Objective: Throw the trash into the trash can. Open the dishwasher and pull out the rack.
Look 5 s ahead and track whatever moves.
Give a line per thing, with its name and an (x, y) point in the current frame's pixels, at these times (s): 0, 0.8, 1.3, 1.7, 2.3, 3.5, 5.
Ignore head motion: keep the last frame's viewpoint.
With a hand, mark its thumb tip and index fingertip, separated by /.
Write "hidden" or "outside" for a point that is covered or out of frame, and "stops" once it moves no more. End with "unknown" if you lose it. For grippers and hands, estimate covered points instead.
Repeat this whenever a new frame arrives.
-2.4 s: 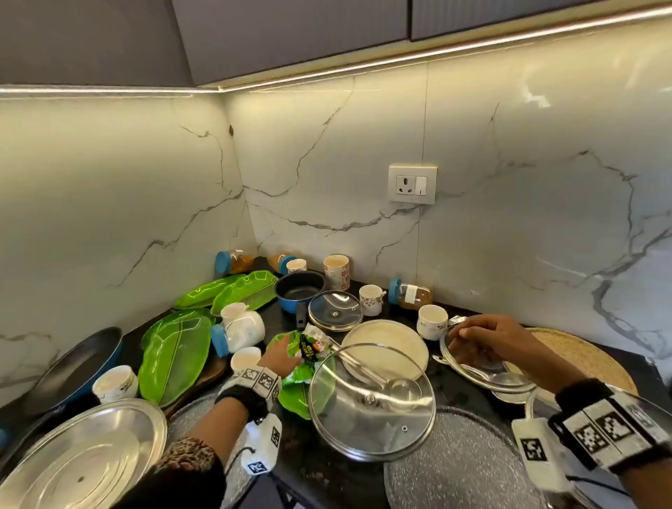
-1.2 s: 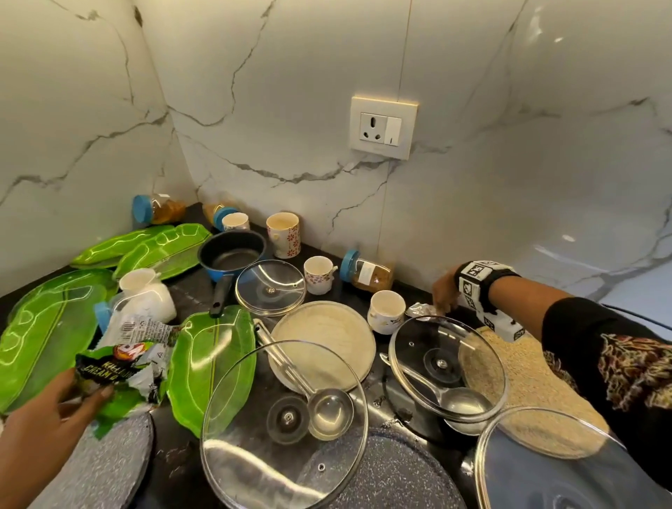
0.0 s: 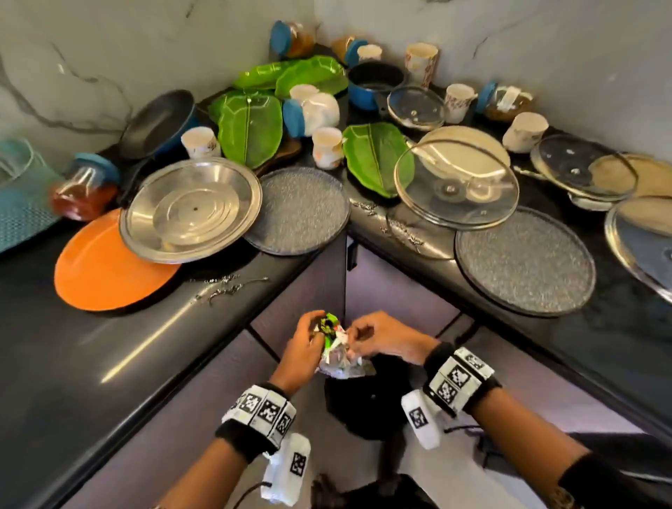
green and black snack wrapper: (338, 346) (360, 379) (370, 395) stops
left hand: (322, 334)/(326, 316) (297, 411)/(307, 403) (315, 371)/(328, 366) (330, 334)/(344, 335) (451, 387)/(463, 389) outside outside
right hand: (351, 358)/(352, 348) (371, 381)/(381, 386) (400, 376)/(398, 374) (430, 348)/(425, 348) (580, 470)/(568, 466) outside outside

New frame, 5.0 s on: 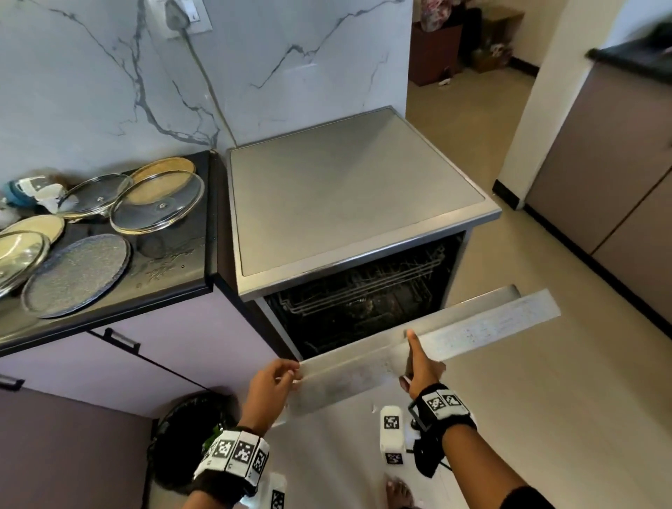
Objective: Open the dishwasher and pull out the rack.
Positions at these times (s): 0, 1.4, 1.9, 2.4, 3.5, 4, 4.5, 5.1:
steel dishwasher door: (410, 352) (435, 425) (430, 441) (416, 440) (417, 447) stops
upper wire dishwasher rack: (362, 283) (362, 283) (362, 283) (362, 283) (362, 283) (368, 283) (387, 315) (403, 355)
left hand: (287, 374)/(299, 370) (343, 467)/(356, 465) (353, 457)/(365, 452) (367, 460)/(379, 454) (351, 406)/(364, 398) (354, 412)/(367, 405) (360, 413)/(354, 382) (384, 508)/(384, 493)
right hand: (407, 333)/(425, 354) outside/(463, 499) outside/(470, 499) outside (360, 306)/(357, 276) (377, 319)/(373, 312) (401, 383)/(400, 383) (433, 462)/(437, 461)

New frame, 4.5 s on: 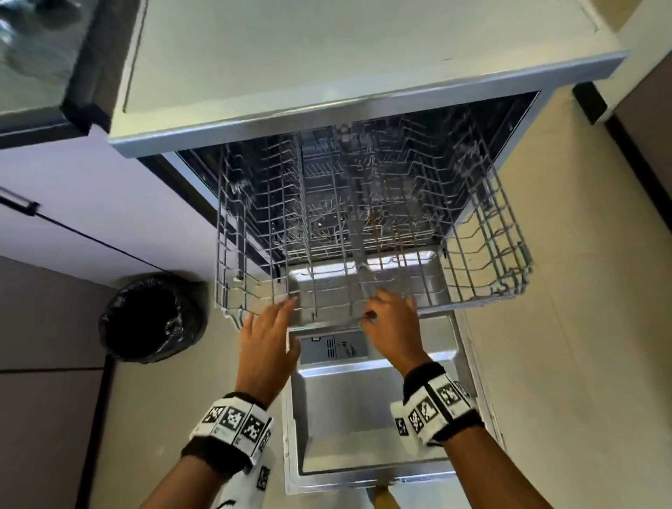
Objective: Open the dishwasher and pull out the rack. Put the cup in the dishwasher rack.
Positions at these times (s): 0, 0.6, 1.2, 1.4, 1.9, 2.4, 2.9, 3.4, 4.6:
upper wire dishwasher rack: (368, 226) (375, 283) (379, 295) (378, 299) (379, 305) (376, 293) stops
left hand: (297, 345)/(297, 306) (301, 456)/(304, 442) (314, 441)/(316, 434) (314, 449)/(316, 442) (308, 467)/(314, 462) (275, 478)/(290, 466) (181, 463)/(202, 452) outside outside
right hand: (361, 319)/(361, 318) (374, 424)/(379, 426) (380, 438)/(384, 442) (381, 445)/(383, 447) (380, 456)/(382, 450) (381, 445)/(381, 447) (308, 418)/(309, 435) (68, 452)/(49, 471) outside

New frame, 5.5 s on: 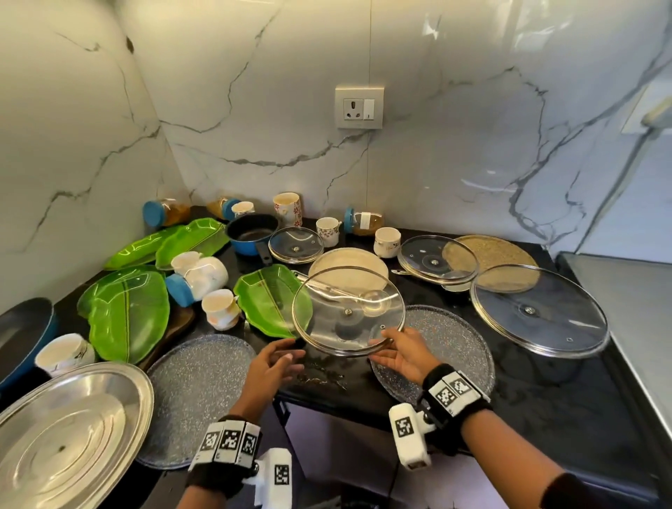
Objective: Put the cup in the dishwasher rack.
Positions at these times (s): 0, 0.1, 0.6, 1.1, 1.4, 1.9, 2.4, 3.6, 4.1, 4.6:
white cup with orange pattern: (220, 310) (220, 310) (220, 310) (220, 310) (220, 310) (221, 305) (220, 265) (281, 262) (341, 318) (563, 500)
white cup with branch design: (386, 242) (386, 242) (386, 242) (386, 242) (386, 242) (386, 242) (386, 242) (370, 224) (520, 355) outside
left hand: (289, 355)/(295, 342) (290, 352)/(295, 339) (303, 347)/(312, 339) (310, 347)/(321, 342) (274, 352)/(285, 346) (223, 311)/(216, 295) (216, 267)/(214, 275) (274, 263)/(278, 260) (334, 297)/(345, 296) outside/(577, 486)
right hand: (382, 332)/(380, 329) (382, 333)/(380, 329) (426, 339)/(423, 339) (498, 344)/(494, 344) (413, 309)/(409, 309) (291, 299)/(288, 300) (353, 273)/(349, 277) (372, 219)/(372, 218) (532, 337)/(508, 324) outside

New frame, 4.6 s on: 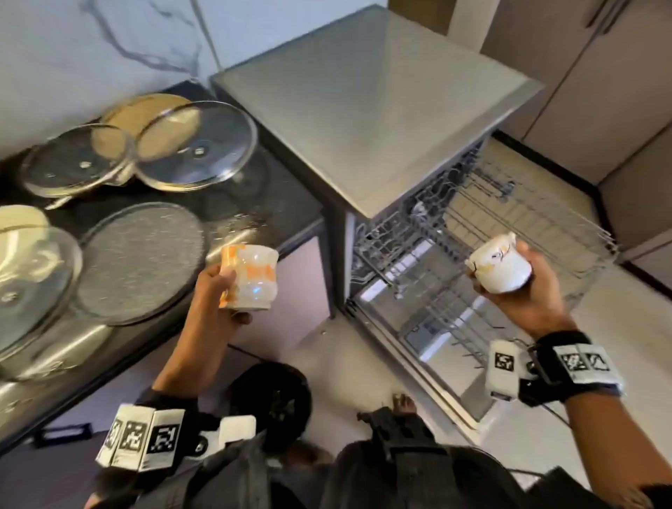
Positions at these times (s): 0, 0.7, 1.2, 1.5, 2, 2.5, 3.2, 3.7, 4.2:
white cup with orange pattern: (249, 277) (424, 276) (470, 290) (450, 298) (489, 300) (519, 278) (466, 301) stops
white cup with branch design: (500, 264) (516, 318) (494, 328) (501, 330) (501, 330) (501, 330) (501, 330) (501, 330) hidden
left hand: (233, 271)/(249, 261) (431, 270)/(391, 263) (479, 292)/(424, 276) (446, 289)/(431, 280) (495, 301)/(474, 262) (427, 332)/(435, 325) (400, 348)/(408, 341) (400, 344)/(409, 339) (396, 344)/(403, 339)
right hand: (513, 240)/(491, 243) (502, 314)/(511, 309) (483, 334)/(493, 314) (502, 308)/(502, 288) (467, 321)/(463, 280) (507, 286)/(521, 268) (458, 309)/(461, 288) (473, 312)/(469, 291) (462, 310)/(467, 292)

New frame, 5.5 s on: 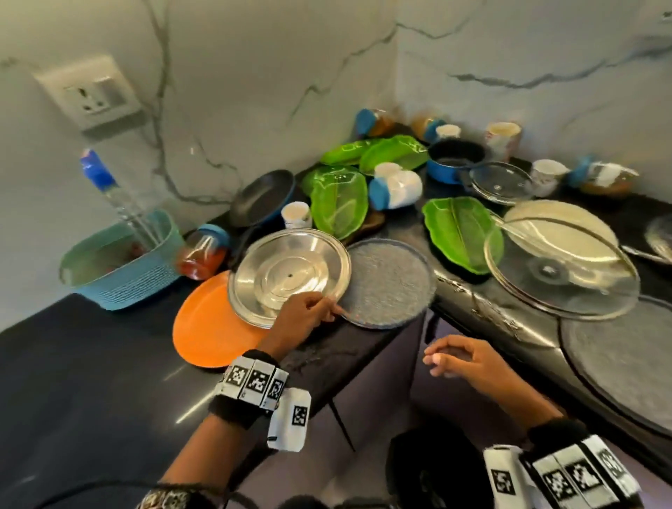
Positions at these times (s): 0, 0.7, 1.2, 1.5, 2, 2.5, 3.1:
white cup with branch design: (297, 216) (297, 216) (302, 220) (304, 222) (300, 211) (292, 181) (297, 170)
small plain white cup: (387, 171) (387, 171) (387, 171) (387, 171) (387, 171) (385, 173) (394, 151)
left hand: (334, 299)/(338, 314) (304, 217)/(295, 208) (303, 223)/(298, 223) (303, 221)/(299, 228) (294, 195)/(295, 211) (296, 163)/(294, 171) (295, 155)/(302, 163)
right hand: (433, 361)/(428, 359) (457, 273)/(454, 278) (434, 267)/(437, 273) (421, 246)/(423, 258) (400, 228)/(405, 236) (377, 165)/(378, 169) (398, 140)/(385, 147)

